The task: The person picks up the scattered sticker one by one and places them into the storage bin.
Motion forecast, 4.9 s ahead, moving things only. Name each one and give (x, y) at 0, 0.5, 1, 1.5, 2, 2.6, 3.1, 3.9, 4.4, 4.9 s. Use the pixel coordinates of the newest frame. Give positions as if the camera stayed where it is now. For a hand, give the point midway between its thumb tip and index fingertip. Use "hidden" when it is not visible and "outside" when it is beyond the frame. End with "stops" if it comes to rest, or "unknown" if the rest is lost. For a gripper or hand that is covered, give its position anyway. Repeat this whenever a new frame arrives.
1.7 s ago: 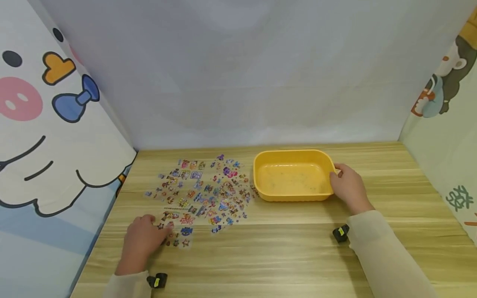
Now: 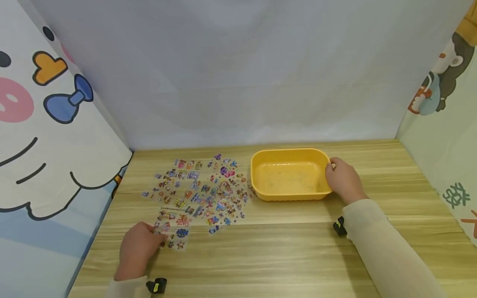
clear sticker sheet: (172, 229) (170, 227) (171, 225) (170, 223) (177, 218) (193, 217) (203, 207) (231, 194) (252, 181) (269, 174)
left hand: (162, 231) (162, 232) (159, 225) (155, 223) (162, 220) (179, 214) (186, 209) (216, 198) (237, 188) (251, 179)

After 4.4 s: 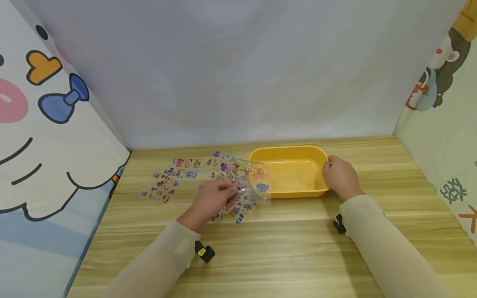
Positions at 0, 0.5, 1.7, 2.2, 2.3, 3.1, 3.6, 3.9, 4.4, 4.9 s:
clear sticker sheet: (250, 180) (268, 172) (275, 172) (270, 175) (271, 177) (285, 179) stops
left hand: (235, 187) (249, 177) (264, 178) (260, 181) (257, 180) (237, 188) (206, 188) (187, 188) (161, 186) (142, 187)

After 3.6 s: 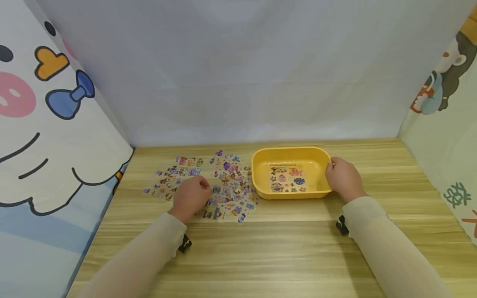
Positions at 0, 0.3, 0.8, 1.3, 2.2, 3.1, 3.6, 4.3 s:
left hand: (208, 187) (189, 186) (164, 184) (145, 184) (152, 195) (149, 196) (145, 196) (148, 199)

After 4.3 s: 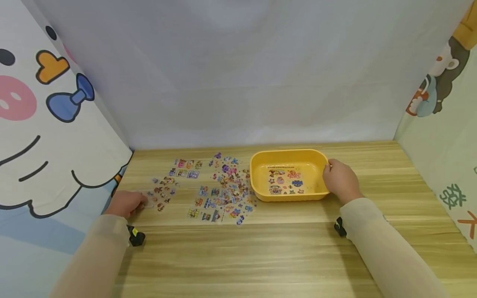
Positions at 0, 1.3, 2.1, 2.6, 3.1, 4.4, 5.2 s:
clear sticker sheet: (161, 193) (166, 178) (209, 177) (232, 176) (256, 179) (281, 174) (280, 178)
clear sticker sheet: (186, 169) (196, 166) (224, 160) stops
left hand: (146, 201) (154, 185) (192, 182) (215, 179) (236, 175) (262, 170) (260, 172)

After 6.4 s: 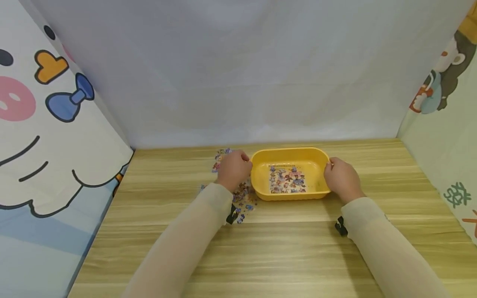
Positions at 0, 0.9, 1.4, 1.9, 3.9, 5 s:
left hand: (246, 163) (221, 180) (205, 195) (200, 202) (194, 209) (192, 198)

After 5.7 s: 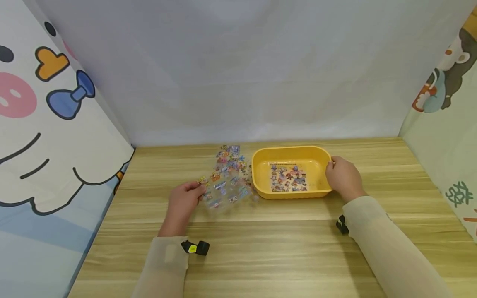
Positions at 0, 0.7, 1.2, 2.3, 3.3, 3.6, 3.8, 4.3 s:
clear sticker sheet: (224, 190) (244, 174) (261, 171) (278, 161) (285, 167) (284, 170) (281, 173) (287, 178)
left hand: (204, 183) (225, 167) (239, 165) (257, 154) (266, 156) (267, 160) (265, 159) (254, 156)

